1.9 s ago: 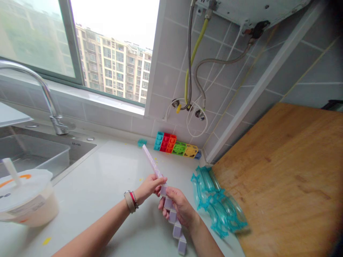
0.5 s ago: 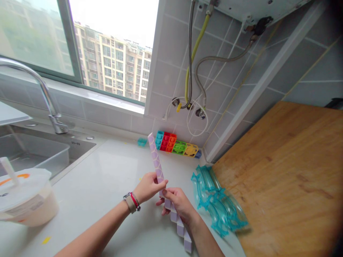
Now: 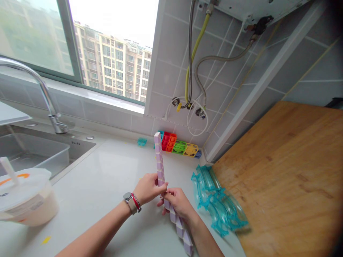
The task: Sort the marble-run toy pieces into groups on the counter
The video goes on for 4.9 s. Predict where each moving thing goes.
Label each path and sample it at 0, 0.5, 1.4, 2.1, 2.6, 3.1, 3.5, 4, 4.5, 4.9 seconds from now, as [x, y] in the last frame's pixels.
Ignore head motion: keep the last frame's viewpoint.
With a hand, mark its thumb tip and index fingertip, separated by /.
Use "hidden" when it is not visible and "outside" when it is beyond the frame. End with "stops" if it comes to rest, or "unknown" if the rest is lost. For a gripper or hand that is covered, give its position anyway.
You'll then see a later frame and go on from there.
lilac twist snake puzzle: [162, 183] [162, 181] [161, 178] stops
left hand: [167, 183]/[160, 188] [168, 182]/[160, 189] [166, 174]/[160, 183] [165, 172]/[160, 182] [165, 170]/[157, 187] [171, 182]/[161, 193] stops
right hand: [161, 191]/[160, 199] [163, 187]/[161, 193] [167, 186]/[159, 191] [165, 188]/[158, 191] [164, 194]/[159, 192] [162, 196]/[160, 199] [170, 192]/[160, 199] [168, 192]/[159, 198] [167, 191]/[158, 196] [164, 188]/[159, 194]

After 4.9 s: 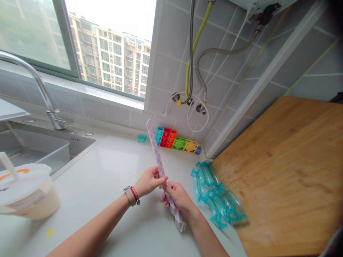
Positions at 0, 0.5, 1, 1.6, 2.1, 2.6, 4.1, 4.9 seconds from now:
lilac twist snake puzzle: [161, 173] [159, 165] [153, 164] [154, 164] [153, 164] [150, 163] [155, 161] [153, 159]
left hand: [168, 178]/[162, 180] [165, 168]/[161, 172] [166, 174]/[159, 188] [166, 170]/[157, 188] [166, 168]/[156, 187] [169, 173]/[159, 187] [168, 180]/[161, 185] [169, 178]/[160, 184]
right hand: [164, 183]/[159, 189] [167, 182]/[160, 185] [167, 186]/[160, 190] [165, 190]/[158, 188] [162, 193]/[159, 188] [166, 187]/[166, 191] [162, 187]/[163, 194] [161, 188]/[162, 189]

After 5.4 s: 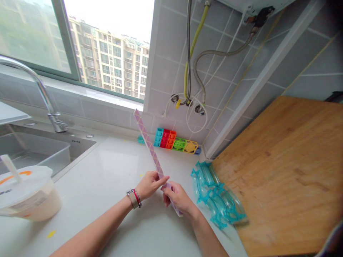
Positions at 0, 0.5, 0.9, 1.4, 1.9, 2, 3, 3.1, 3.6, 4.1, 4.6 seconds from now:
lilac twist snake puzzle: [155, 158] [151, 157] [149, 158] [147, 155] [146, 153] [145, 153] [130, 153] [131, 154] [135, 151] [141, 148] [145, 150]
left hand: [169, 177]/[159, 185] [168, 174]/[160, 185] [167, 171]/[158, 186] [171, 179]/[163, 185] [171, 178]/[163, 184] [171, 177]/[163, 184] [166, 172]/[161, 178] [167, 173]/[162, 179] [168, 175]/[161, 183] [167, 173]/[159, 183] [166, 172]/[159, 186]
right hand: [162, 187]/[163, 193] [162, 188]/[161, 189] [161, 190]/[161, 185] [160, 190]/[161, 186] [160, 189]/[165, 189] [161, 188]/[166, 189] [167, 180]/[166, 186] [166, 181]/[167, 188] [164, 183]/[163, 190] [162, 187]/[161, 192] [159, 191]/[158, 189]

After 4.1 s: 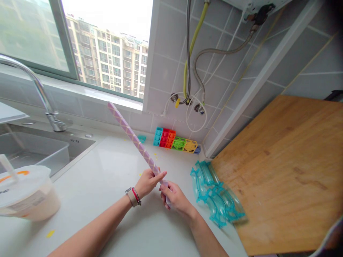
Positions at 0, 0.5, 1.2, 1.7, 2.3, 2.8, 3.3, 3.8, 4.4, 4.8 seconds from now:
lilac twist snake puzzle: [140, 148] [144, 149] [146, 149] [140, 147] [137, 147] [133, 146] [135, 148] [136, 152] [138, 156] [137, 156]
right hand: [161, 186]/[160, 191] [158, 190]/[157, 189] [159, 188]/[160, 187] [162, 186]/[166, 187] [165, 184]/[168, 177] [167, 178]/[163, 187] [163, 183]/[162, 186] [162, 185]/[163, 183] [171, 178]/[164, 185] [169, 178]/[165, 185]

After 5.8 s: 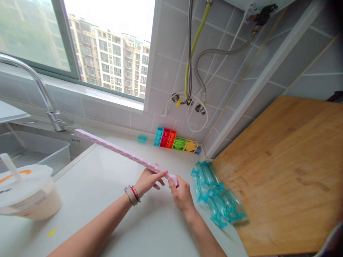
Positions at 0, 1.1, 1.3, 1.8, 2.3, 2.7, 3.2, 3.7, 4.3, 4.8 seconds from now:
lilac twist snake puzzle: [128, 155] [129, 153] [136, 153] [137, 155] [134, 155] [131, 155] [129, 153] [134, 155] [153, 157] [148, 161]
left hand: [169, 171]/[163, 174] [168, 170]/[160, 174] [167, 168]/[161, 173] [165, 167]/[159, 171] [165, 167]/[159, 171] [165, 167]/[158, 171] [165, 166]/[157, 170] [166, 167]/[160, 172] [170, 194]/[166, 188] [143, 192]/[146, 178]
right hand: [169, 179]/[169, 184] [170, 179]/[169, 189] [168, 182]/[167, 188] [168, 181]/[167, 185] [177, 174]/[168, 188] [177, 174]/[168, 184] [174, 175]/[168, 182] [172, 178]/[169, 185] [179, 172]/[173, 180] [175, 174]/[171, 180]

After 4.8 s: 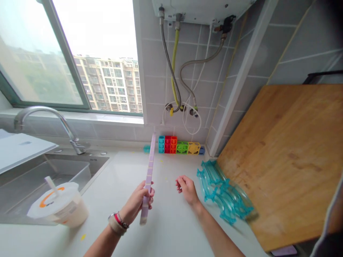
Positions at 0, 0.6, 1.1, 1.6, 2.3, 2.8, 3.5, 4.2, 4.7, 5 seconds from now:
lilac twist snake puzzle: [150, 168] [119, 186] [122, 188] [126, 179] [121, 185] stops
left hand: [151, 196]/[152, 184] [112, 217]/[114, 213] [116, 209]/[116, 202] [119, 195]/[121, 188] [157, 219]/[159, 197] [169, 236]/[165, 205] [163, 221]/[167, 208] [149, 207]/[154, 200] [147, 204]/[150, 199] [148, 205]/[151, 199]
right hand: [178, 177]/[176, 183] [173, 183]/[173, 187] [173, 184]/[172, 188] [172, 184]/[172, 189] [170, 188]/[171, 193] [146, 215]/[148, 212] [160, 214]/[162, 214] [174, 205]/[172, 200] [192, 199]/[190, 192] [206, 199]/[209, 185]

